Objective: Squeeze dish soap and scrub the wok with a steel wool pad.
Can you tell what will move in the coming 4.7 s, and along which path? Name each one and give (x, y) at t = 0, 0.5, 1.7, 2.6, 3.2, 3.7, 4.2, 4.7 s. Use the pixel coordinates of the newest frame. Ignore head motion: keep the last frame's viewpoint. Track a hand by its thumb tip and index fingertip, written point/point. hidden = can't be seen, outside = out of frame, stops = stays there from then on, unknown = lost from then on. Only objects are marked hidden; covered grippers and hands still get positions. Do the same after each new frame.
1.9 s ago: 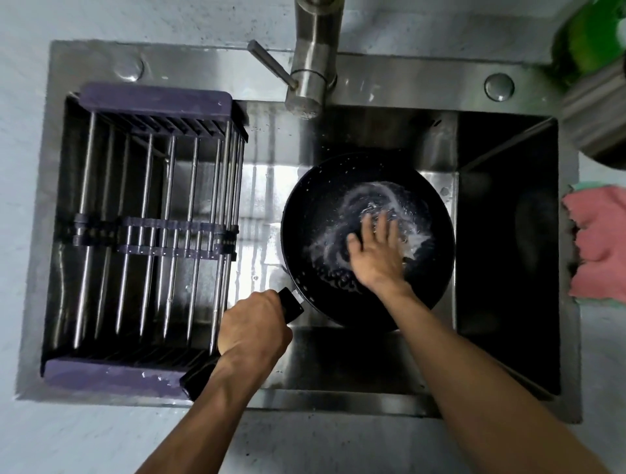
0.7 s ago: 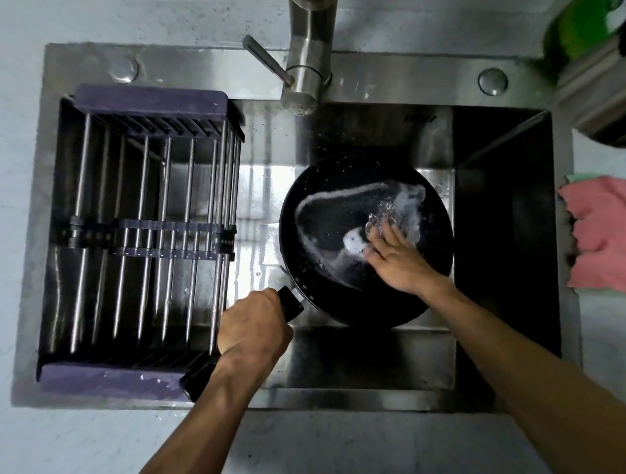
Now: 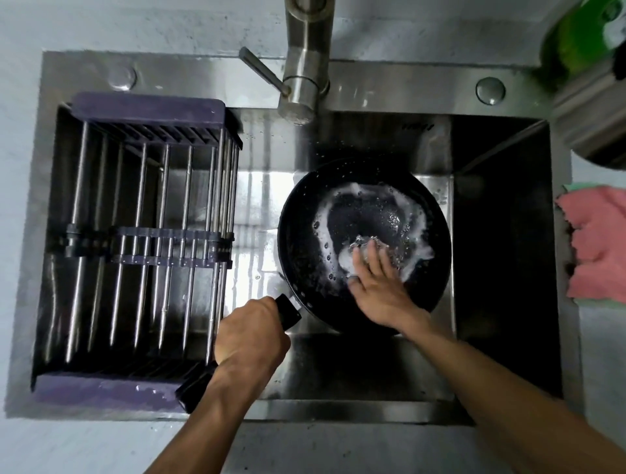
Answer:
steel wool pad: (368, 251) (338, 182) (352, 227) (381, 182) (375, 291) (374, 216) (322, 255) (350, 192)
right hand: (328, 273)/(331, 242) (325, 209)/(329, 179) (320, 243)/(331, 219) (373, 215)/(382, 181) (374, 313)/(361, 298) (352, 247)/(362, 221) (315, 266)/(314, 240) (329, 217)/(340, 192)

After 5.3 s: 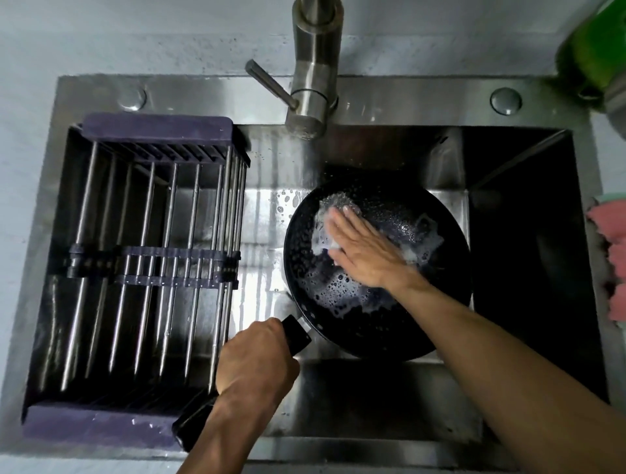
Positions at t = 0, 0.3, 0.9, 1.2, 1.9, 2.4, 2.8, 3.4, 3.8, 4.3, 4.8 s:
steel wool pad: (336, 211) (423, 272) (406, 307) (334, 266) (340, 247) (343, 208) (401, 199) (413, 314) (398, 264) (373, 287) (338, 205)
right hand: (334, 246)/(335, 210) (400, 305)/(409, 275) (389, 310)/(391, 288) (326, 299)/(319, 274) (322, 282)/(321, 257) (323, 214)/(342, 196) (387, 227)/(401, 198) (383, 326)/(382, 316) (371, 292)/(377, 266) (332, 301)/(331, 279) (312, 232)/(321, 203)

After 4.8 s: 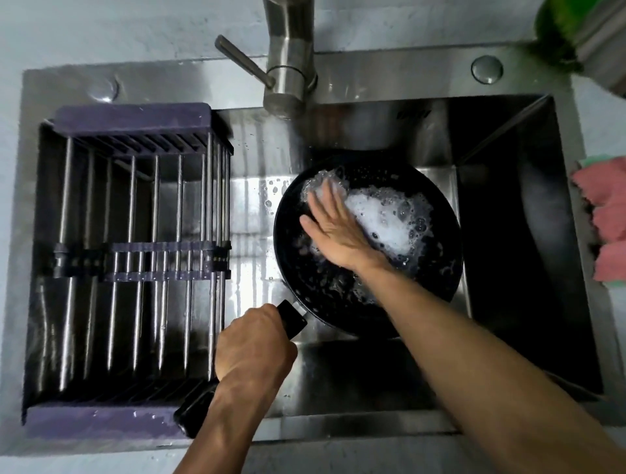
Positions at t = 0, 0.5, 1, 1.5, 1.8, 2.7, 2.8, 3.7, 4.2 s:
steel wool pad: (326, 189) (408, 193) (424, 279) (331, 257) (335, 245) (366, 268) (370, 222) (318, 201) (407, 194)
right hand: (302, 217)/(308, 188) (391, 233)/(400, 203) (382, 308)/(381, 296) (336, 289)/(333, 261) (311, 278)/(315, 249) (354, 277)/(351, 248) (344, 242)/(351, 216) (309, 222)/(309, 192) (389, 224)/(398, 196)

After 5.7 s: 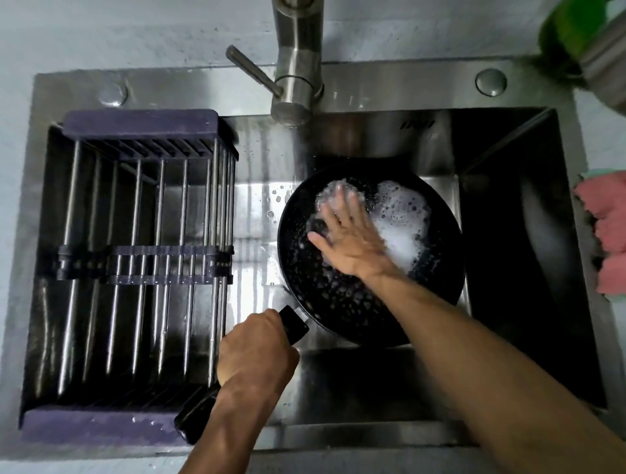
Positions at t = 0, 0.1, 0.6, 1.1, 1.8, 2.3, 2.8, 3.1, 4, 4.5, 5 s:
steel wool pad: (338, 199) (388, 197) (393, 312) (373, 318) (349, 224) (381, 186) (390, 304) (388, 309) (316, 267) (297, 206) (391, 181)
right hand: (324, 227)/(336, 195) (364, 225)/(376, 197) (391, 309)/(395, 303) (366, 323)/(362, 315) (340, 248)/(339, 224) (354, 220)/(362, 190) (383, 314)/(387, 309) (374, 327)/(369, 316) (320, 295)/(310, 267) (284, 224)/(293, 209) (370, 225)/(383, 186)

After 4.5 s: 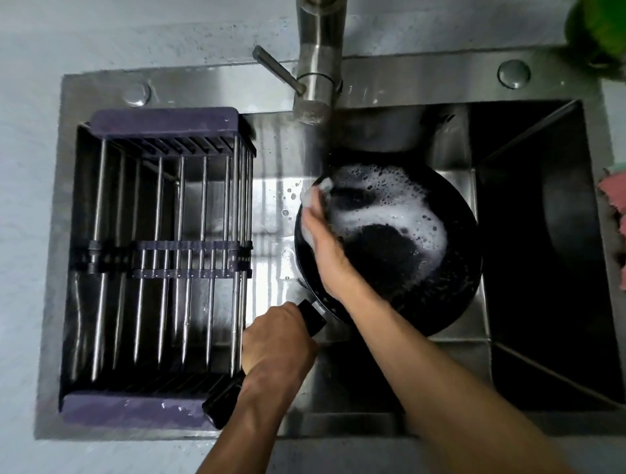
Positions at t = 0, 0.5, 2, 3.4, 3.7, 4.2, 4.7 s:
steel wool pad: (315, 200) (408, 174) (338, 198) (384, 309) (359, 298) (356, 271) (358, 174)
right hand: (303, 219)/(310, 203) (386, 218)/(399, 179) (329, 235)/(329, 193) (380, 321)/(377, 311) (333, 299)/(335, 275) (334, 292)/(333, 271) (317, 188)/(339, 168)

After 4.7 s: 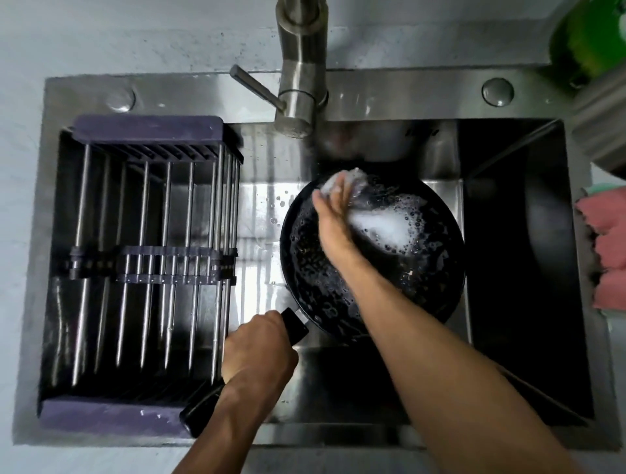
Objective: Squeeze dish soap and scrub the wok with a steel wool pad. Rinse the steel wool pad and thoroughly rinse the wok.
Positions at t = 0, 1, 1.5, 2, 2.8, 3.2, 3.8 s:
black wok with handle: (373, 255) (369, 256) (369, 259) (375, 267) (388, 267) stops
steel wool pad: (344, 184) (421, 276) (385, 263) (394, 258) (446, 232) (478, 221) hidden
left hand: (279, 339)/(275, 320) (280, 341)/(273, 322) (278, 339)/(272, 322) (287, 338)/(273, 310) (380, 227)/(382, 193) (489, 168)/(526, 175) (535, 183)/(560, 194)
right hand: (303, 198)/(326, 177) (389, 309)/(391, 288) (367, 284)/(371, 265) (388, 264)/(385, 238) (434, 194)/(434, 195) (482, 183)/(468, 198) (539, 177)/(462, 192)

